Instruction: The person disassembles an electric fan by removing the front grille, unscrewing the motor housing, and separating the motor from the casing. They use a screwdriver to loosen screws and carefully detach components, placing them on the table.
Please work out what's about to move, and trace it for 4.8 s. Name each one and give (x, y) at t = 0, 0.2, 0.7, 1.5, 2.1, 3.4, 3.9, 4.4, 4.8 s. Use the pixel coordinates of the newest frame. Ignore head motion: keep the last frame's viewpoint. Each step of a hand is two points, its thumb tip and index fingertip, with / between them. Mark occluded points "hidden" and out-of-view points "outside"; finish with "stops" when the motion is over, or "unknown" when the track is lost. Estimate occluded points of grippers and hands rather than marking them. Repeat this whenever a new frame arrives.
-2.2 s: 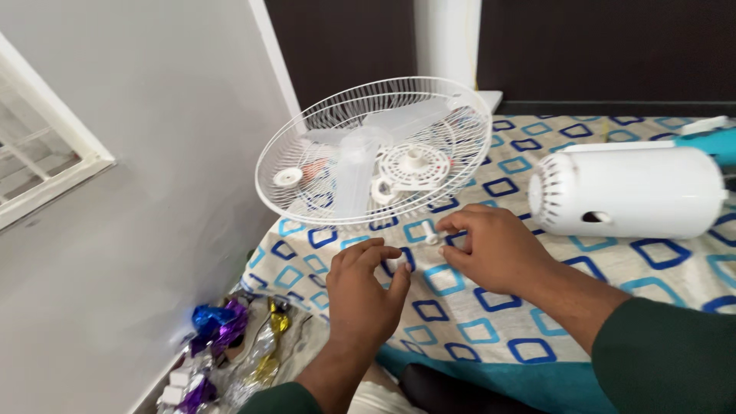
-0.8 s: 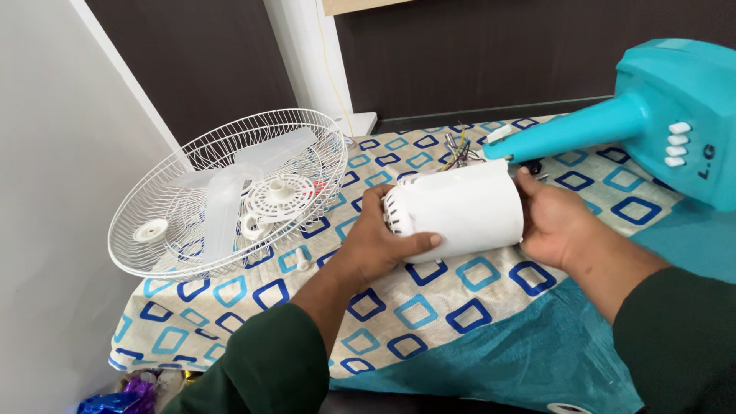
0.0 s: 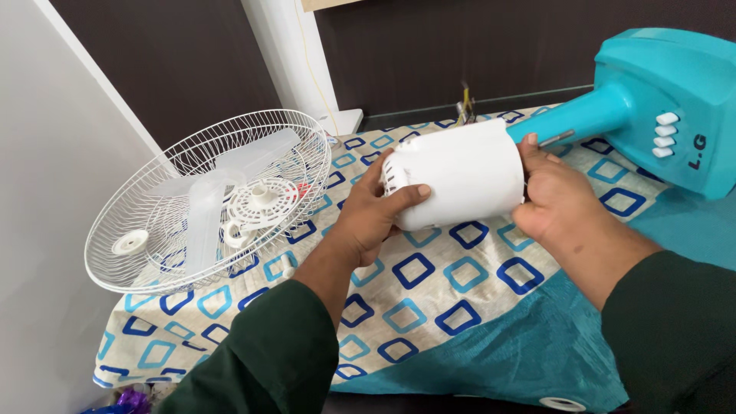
white plastic motor housing: (454, 175) (458, 180) (450, 186) (393, 169) (402, 117) (386, 142) (378, 144) stops
grey metal fan motor: hidden hidden hidden (537, 164) (492, 190) (471, 209) (475, 210) (476, 207) (481, 207)
black plastic gearbox cover: hidden hidden hidden (491, 182) (448, 210) (429, 224) (431, 221) (429, 207) (438, 216)
white plastic gear shaft: hidden hidden hidden (496, 194) (451, 220) (428, 234) (431, 232) (435, 228) (438, 224)
left hand: (428, 194)/(393, 152) (428, 194)/(395, 149) (401, 160)/(411, 195) (368, 157)/(342, 165) (386, 124)/(345, 132) (351, 131)/(368, 104) (355, 152)/(365, 106) (446, 212)/(424, 196) (453, 240)/(426, 192)
right hand: (534, 140)/(513, 141) (522, 132)/(496, 137) (502, 143)/(481, 151) (607, 128)/(580, 134) (553, 153)/(535, 163) (528, 180)/(504, 190) (529, 182)/(511, 192) (523, 199)/(524, 203) (556, 230)/(571, 197)

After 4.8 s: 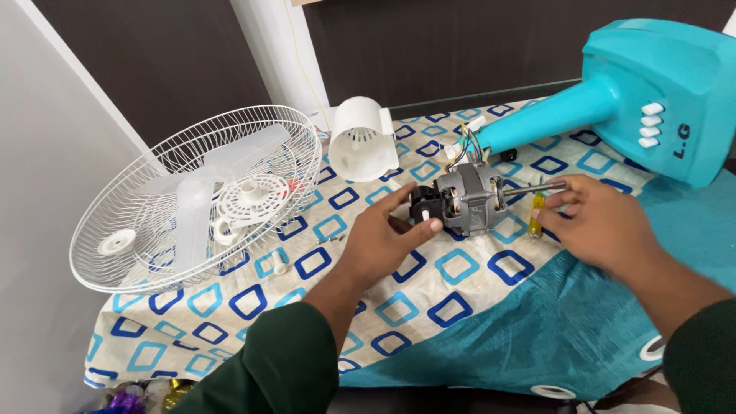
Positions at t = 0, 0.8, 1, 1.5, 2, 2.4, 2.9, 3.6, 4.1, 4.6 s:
yellow-handled screwdriver: (537, 209) (537, 209) (537, 209) (537, 209) (547, 217) (527, 273) (447, 252) (443, 257) (441, 251) (456, 251)
black plastic gearbox cover: (425, 207) (433, 201) (433, 199) (435, 198) (435, 198) (435, 198) (435, 198) (438, 201) stops
white plastic gear shaft: (425, 215) (436, 207) (435, 206) (437, 204) (437, 204) (437, 204) (437, 204) (439, 204) stops
left hand: (440, 229)/(413, 183) (436, 222)/(407, 208) (435, 220)/(409, 206) (432, 220)/(403, 210) (429, 212)/(429, 216) (418, 219)/(424, 220) (420, 217)/(418, 203) (423, 223)/(416, 183) (423, 216)/(418, 188) (426, 218)/(421, 192)
right hand: (541, 218)/(555, 185) (534, 204)/(541, 170) (526, 213)/(542, 171) (533, 212)/(570, 170) (538, 230)/(573, 232) (515, 261)/(512, 251) (448, 263)/(451, 251) (442, 260)/(443, 264) (445, 249)/(447, 259) (450, 255)/(460, 256)

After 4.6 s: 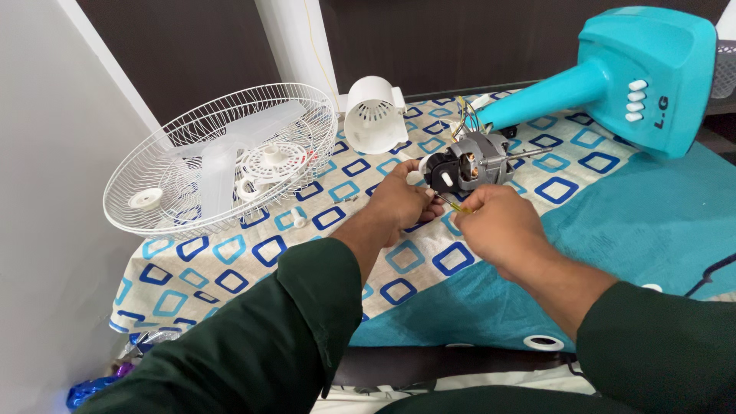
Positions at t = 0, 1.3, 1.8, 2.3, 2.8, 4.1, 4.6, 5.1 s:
yellow-handled screwdriver: (460, 209) (460, 221) (461, 213) (464, 216) (473, 216) (503, 203) stops
left hand: (431, 188)/(426, 167) (450, 167)/(421, 176) (450, 162)/(421, 185) (449, 164)/(419, 186) (451, 166)/(418, 187) (453, 205)/(424, 192) (451, 201)/(435, 205) (473, 212)/(470, 210)
right hand: (453, 220)/(462, 222) (467, 210)/(455, 220) (456, 213)/(461, 225) (454, 222)/(473, 211) (463, 222)/(469, 225) (492, 220)/(502, 210) (489, 223)/(490, 208) (489, 221)/(495, 210)

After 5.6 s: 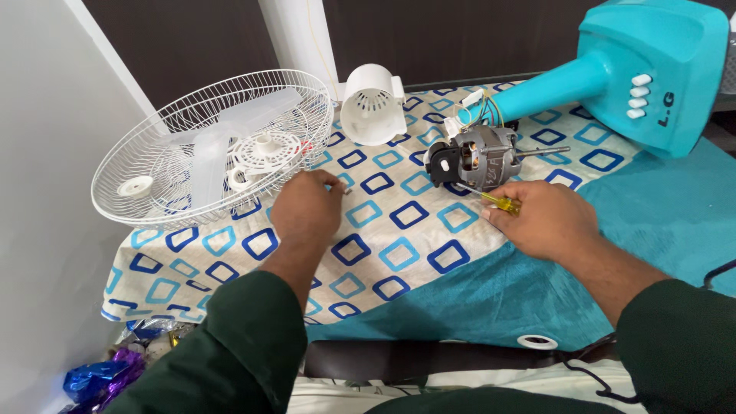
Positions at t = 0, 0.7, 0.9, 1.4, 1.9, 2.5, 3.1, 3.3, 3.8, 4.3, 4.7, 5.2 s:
yellow-handled screwdriver: (495, 200) (495, 201) (494, 201) (494, 201) (506, 174) (486, 173) (542, 151) (541, 151) (524, 170) (470, 159) (481, 165) (487, 185)
black plastic gearbox cover: (444, 164) (444, 164) (441, 167) (440, 165) (441, 167) (425, 173) (379, 165) (373, 165) stops
white plastic gear shaft: (445, 166) (445, 166) (443, 165) (444, 166) (443, 167) (441, 164) (442, 161) (440, 162) (440, 162) (440, 161) (442, 166) (447, 182)
left hand: (342, 187)/(337, 185) (424, 189)/(404, 147) (455, 196)/(447, 141) (438, 181)/(446, 149) (437, 184)/(418, 152) (432, 190)/(425, 158) (367, 165)/(374, 157) (364, 166)/(370, 150) (438, 185)/(419, 138) (433, 184)/(430, 144) (436, 184)/(433, 147) (424, 178)/(416, 142)
right hand: (485, 217)/(492, 203) (483, 217)/(492, 210) (483, 217)/(492, 211) (482, 218)/(492, 211) (485, 190)/(485, 184) (461, 188)/(463, 168) (530, 151)/(537, 164) (527, 150)/(536, 166) (499, 172)/(508, 193) (441, 165)/(436, 178) (446, 176)/(448, 186) (459, 205)/(466, 207)

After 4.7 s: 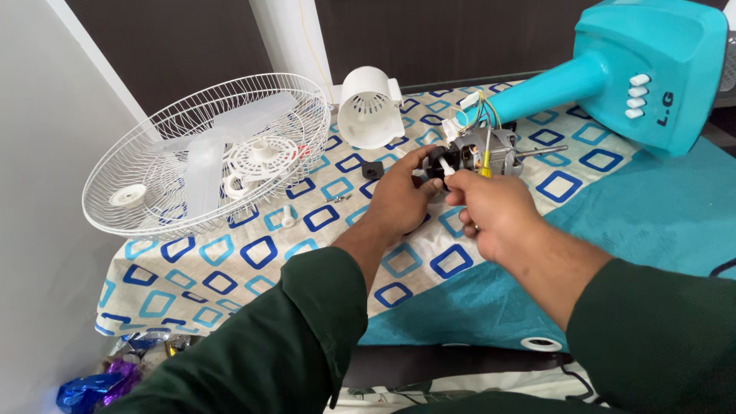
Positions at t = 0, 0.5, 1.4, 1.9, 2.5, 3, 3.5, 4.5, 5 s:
grey metal fan motor: (483, 154) (486, 160) (486, 160) (486, 160) (486, 155) (496, 161) (493, 163) (487, 166) (489, 169)
yellow-handled screwdriver: (485, 167) (492, 187) (486, 199) (485, 200) (546, 138) (539, 145) (539, 145) (559, 149) (586, 145)
white plastic gear shaft: (446, 168) (452, 184) (342, 173) (346, 172) stops
left hand: (440, 186)/(436, 149) (428, 181)/(419, 144) (347, 180)/(348, 173) (384, 170)/(370, 169) (442, 184)/(431, 148) (446, 180)/(450, 174) (427, 155)/(428, 190) (416, 157)/(419, 149) (460, 194)/(436, 155)
right hand: (450, 179)/(453, 188) (465, 207)/(471, 209) (460, 217)/(463, 222) (459, 219)/(464, 224) (476, 187)/(545, 149) (478, 190)/(533, 149) (477, 193)/(530, 160) (521, 155)/(536, 169) (575, 136)/(566, 156)

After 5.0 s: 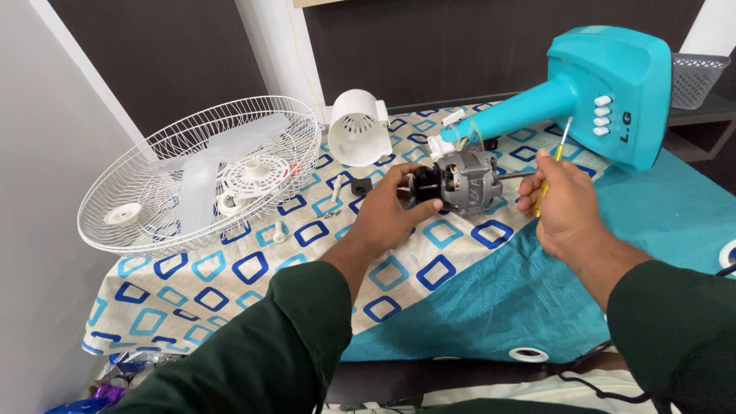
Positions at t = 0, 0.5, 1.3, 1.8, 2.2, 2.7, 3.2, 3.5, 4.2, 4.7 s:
yellow-handled screwdriver: (555, 161) (535, 164) (524, 160) (529, 164) (547, 160) (484, 79) (470, 93) (488, 96) (504, 92) (505, 92)
left hand: (439, 207)/(417, 170) (440, 203)/(443, 202) (433, 198)/(441, 168) (436, 154)/(433, 136) (446, 141)/(432, 129) (434, 131)/(444, 134) (431, 137)/(425, 142) (430, 146)/(426, 152) (412, 157)/(419, 163) (453, 145)/(444, 130)
right hand: (546, 153)/(538, 171) (492, 184)/(513, 178) (496, 180)/(506, 179) (484, 190)/(512, 178) (517, 163)/(521, 177) (455, 123)/(475, 111) (439, 136)/(459, 119) (454, 137)/(473, 119) (469, 130)/(487, 118) (471, 127)/(487, 115)

